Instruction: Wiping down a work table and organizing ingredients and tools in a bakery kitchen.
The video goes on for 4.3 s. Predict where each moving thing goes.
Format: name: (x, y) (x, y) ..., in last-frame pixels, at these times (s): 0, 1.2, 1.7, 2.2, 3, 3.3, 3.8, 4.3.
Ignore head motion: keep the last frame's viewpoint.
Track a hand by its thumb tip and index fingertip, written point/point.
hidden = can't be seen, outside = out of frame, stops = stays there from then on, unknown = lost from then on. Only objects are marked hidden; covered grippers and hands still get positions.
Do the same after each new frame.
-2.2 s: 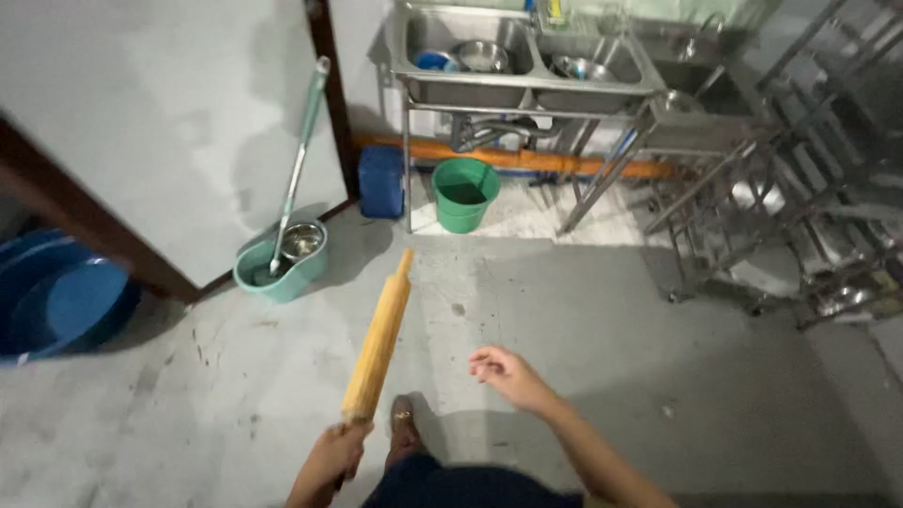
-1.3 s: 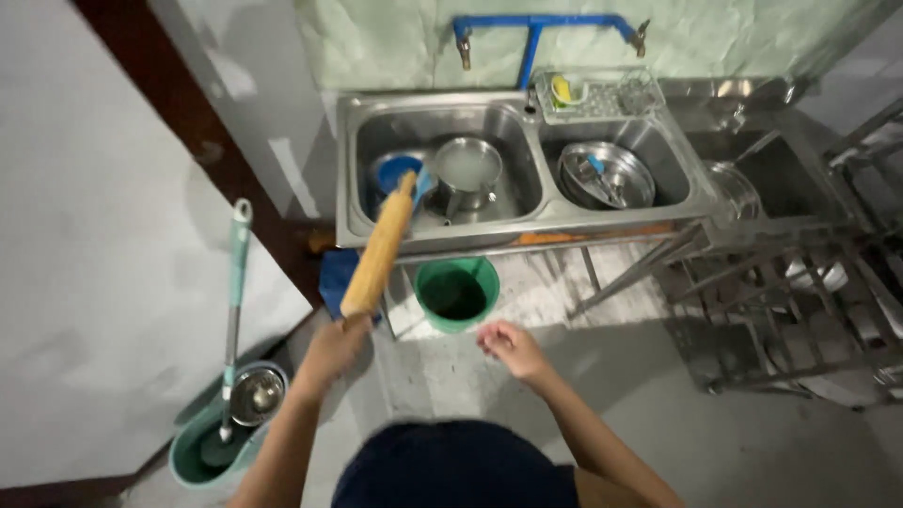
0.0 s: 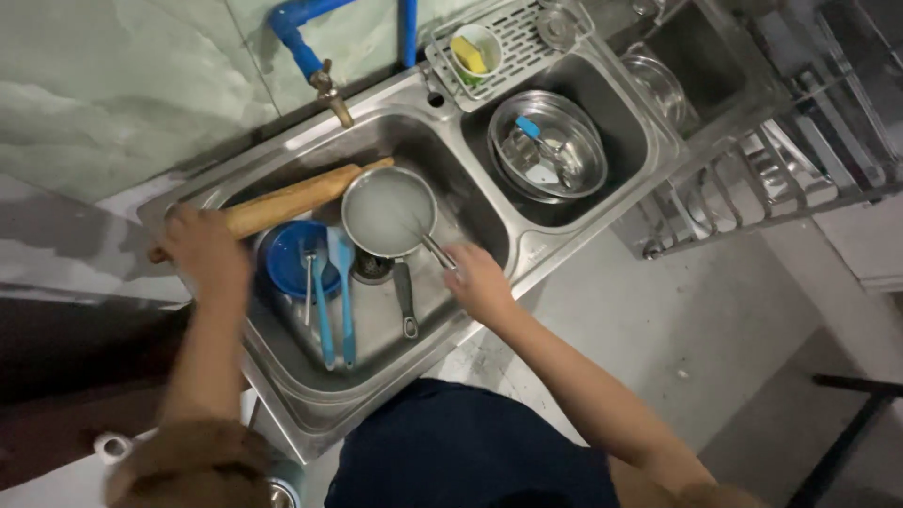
metal wire whisk: (427, 241) (393, 217) (373, 211) (453, 205) (399, 238) (386, 233) (404, 210) (464, 220)
left hand: (224, 226)/(219, 217) (417, 304)/(416, 304) (414, 302)/(415, 302) (411, 305)/(412, 303) (409, 307)/(413, 303) (409, 306)/(413, 302) (413, 304)/(415, 300) (416, 294)/(420, 294)
right hand: (446, 273)/(444, 248) (402, 225)/(414, 227) (390, 207)/(392, 209) (456, 208)/(463, 213) (406, 262)/(409, 258) (387, 264)/(392, 264) (409, 211)/(408, 213) (482, 235)/(479, 221)

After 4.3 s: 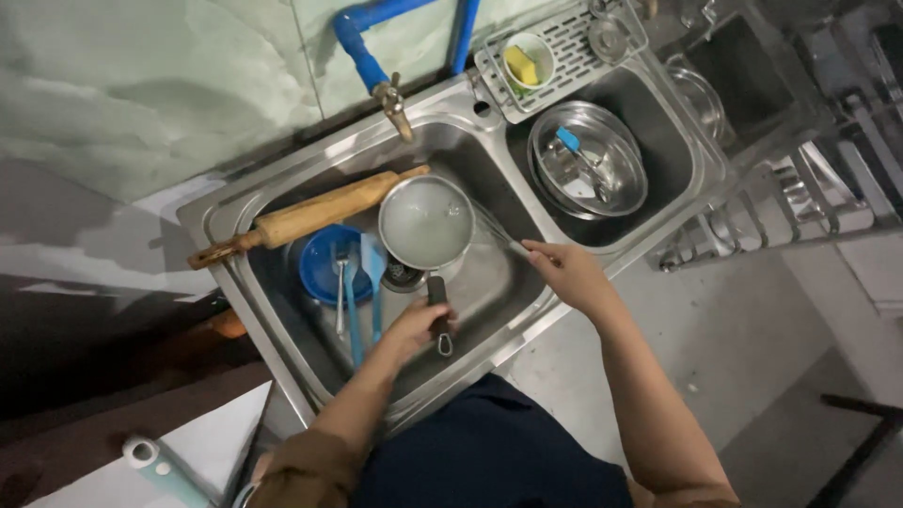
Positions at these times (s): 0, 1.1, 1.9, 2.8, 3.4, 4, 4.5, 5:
steel saucepan with black handle: (426, 223) (467, 232) (462, 210) (492, 242) (452, 214) (446, 242) stops
metal wire whisk: (505, 237) (555, 253) (551, 258) (558, 268) (460, 234) (459, 260) stops
light blue spatula: (375, 288) (375, 288) (375, 288) (375, 288) (375, 288) (370, 311) (363, 324) (379, 318)
left hand: (445, 306)/(449, 306) (424, 308)/(415, 298) (372, 297)/(367, 278) (421, 322)/(414, 313) (436, 291)/(426, 286) (377, 319)/(374, 317) (367, 350)/(348, 358) (369, 302)/(361, 295)
right hand: (531, 258)/(526, 242) (590, 284)/(583, 270) (580, 289)/(572, 273) (585, 290)/(574, 277) (492, 279)/(481, 248) (507, 338)/(498, 321) (523, 343)/(510, 322) (544, 358)/(519, 347)

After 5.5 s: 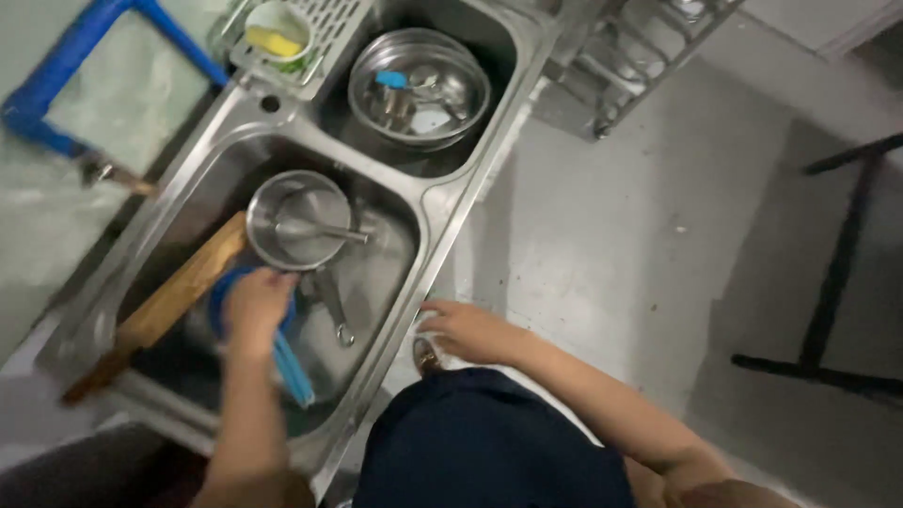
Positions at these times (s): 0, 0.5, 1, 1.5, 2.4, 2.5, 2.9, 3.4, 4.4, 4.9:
brass tap handle: (96, 169) (96, 169) (96, 169) (92, 169) (86, 168) (83, 168) (92, 181) (83, 176) (103, 179) (113, 186)
left hand: (296, 280)/(285, 286) (336, 290)/(324, 304) (101, 224)/(78, 231) (111, 185)/(96, 150) (106, 179)/(68, 148) (106, 185)/(56, 139) (99, 196)/(80, 111) (99, 182)/(46, 124) (109, 168)/(50, 175) (86, 175)/(53, 187)
right hand: (440, 348)/(419, 335) (485, 358)/(467, 345) (484, 348)/(467, 334) (465, 340)/(447, 327) (462, 319)/(448, 305) (458, 319)/(445, 305) (437, 300)/(423, 289) (405, 271)/(387, 263) (319, 209)/(298, 217) (250, 218)/(238, 227)

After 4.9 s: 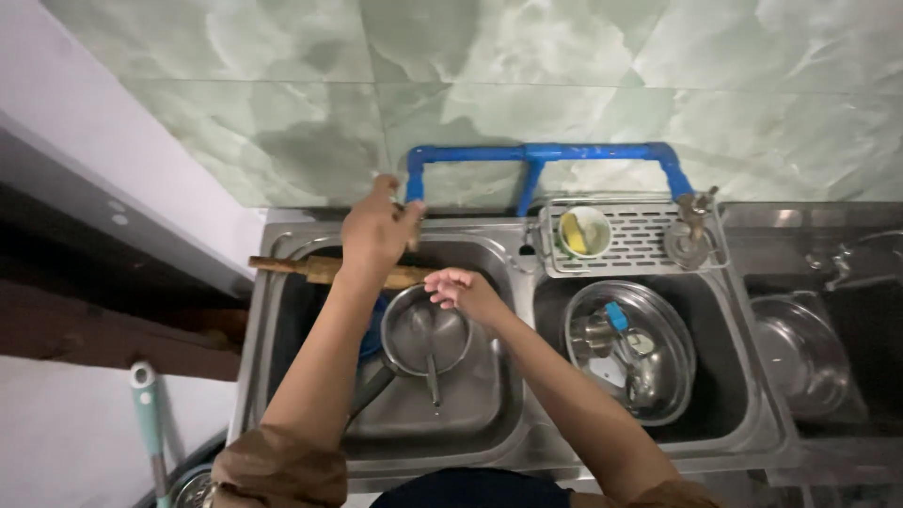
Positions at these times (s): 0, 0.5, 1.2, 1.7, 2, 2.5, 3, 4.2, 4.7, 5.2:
brass tap handle: (412, 213) (413, 213) (425, 214) (414, 216) (419, 217) (415, 215) (422, 215) (417, 222) (446, 198) (420, 216)
left hand: (411, 203)/(393, 190) (420, 225)/(400, 215) (415, 272)/(408, 267) (423, 273)/(426, 262) (422, 271)/(425, 260) (424, 258)/(422, 254) (414, 252)/(414, 249) (427, 290)/(425, 277) (411, 286)/(396, 283) (425, 257)/(416, 244)
right hand: (440, 287)/(429, 282) (418, 268)/(409, 263) (413, 263)/(411, 268) (399, 222)/(413, 203) (417, 223)/(406, 205) (411, 228)/(402, 202) (427, 261)/(429, 252) (428, 229)/(415, 210) (429, 256)/(433, 263) (460, 226)/(408, 220)

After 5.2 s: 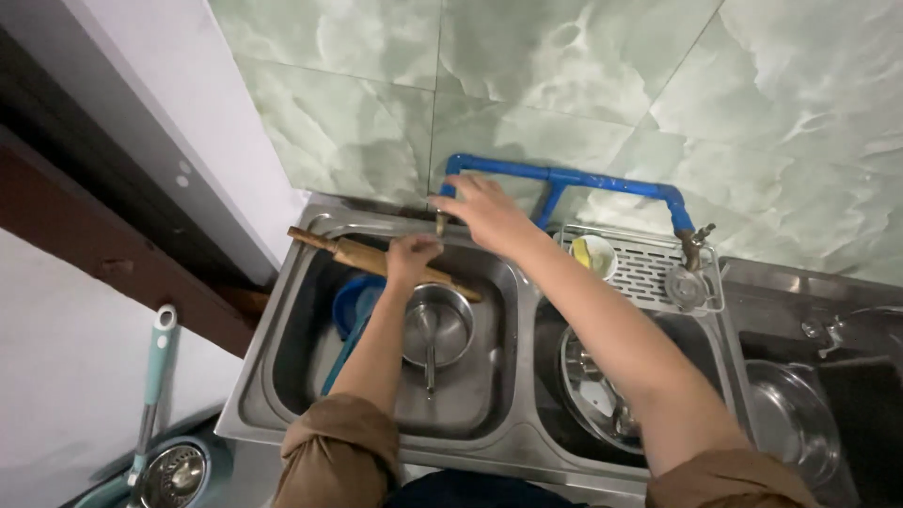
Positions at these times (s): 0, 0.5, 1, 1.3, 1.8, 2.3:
left hand: (438, 252)/(431, 239) (416, 293)/(404, 281) (383, 332)/(372, 310) (376, 332)/(363, 313) (424, 265)/(419, 258) (431, 239)/(430, 236)
right hand: (475, 215)/(432, 200) (459, 206)/(440, 207) (457, 198)/(438, 197) (435, 198)/(460, 211) (458, 216)/(440, 194) (452, 220)/(439, 194)

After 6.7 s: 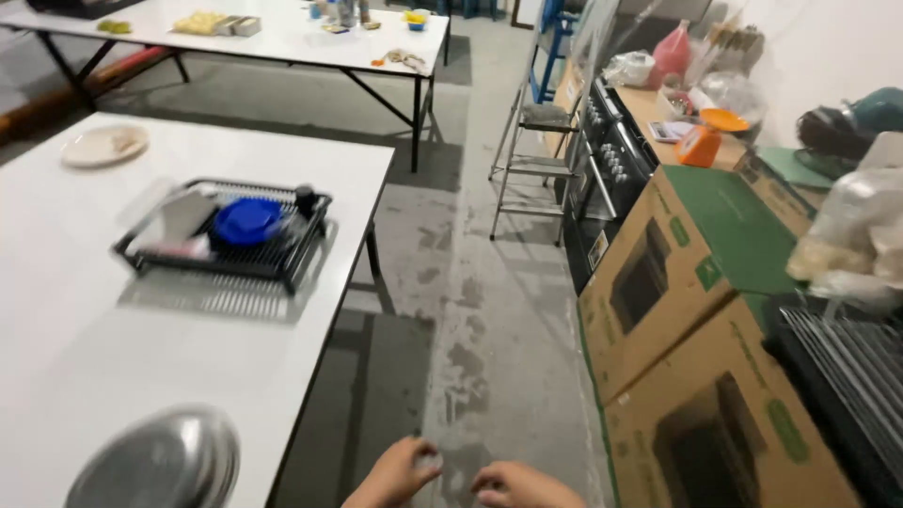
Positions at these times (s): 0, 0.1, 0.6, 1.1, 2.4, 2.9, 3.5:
left hand: (437, 466)/(431, 454) (451, 430)/(446, 419) (482, 275)/(480, 276) (451, 185)/(449, 186) (370, 92)/(368, 97) (316, 65)/(313, 70) (225, 111)/(228, 115)
right hand: (484, 494)/(479, 488) (499, 459)/(493, 456) (532, 244)/(529, 247) (477, 169)/(474, 171) (379, 83)/(376, 87) (319, 62)/(318, 68) (213, 47)/(214, 52)

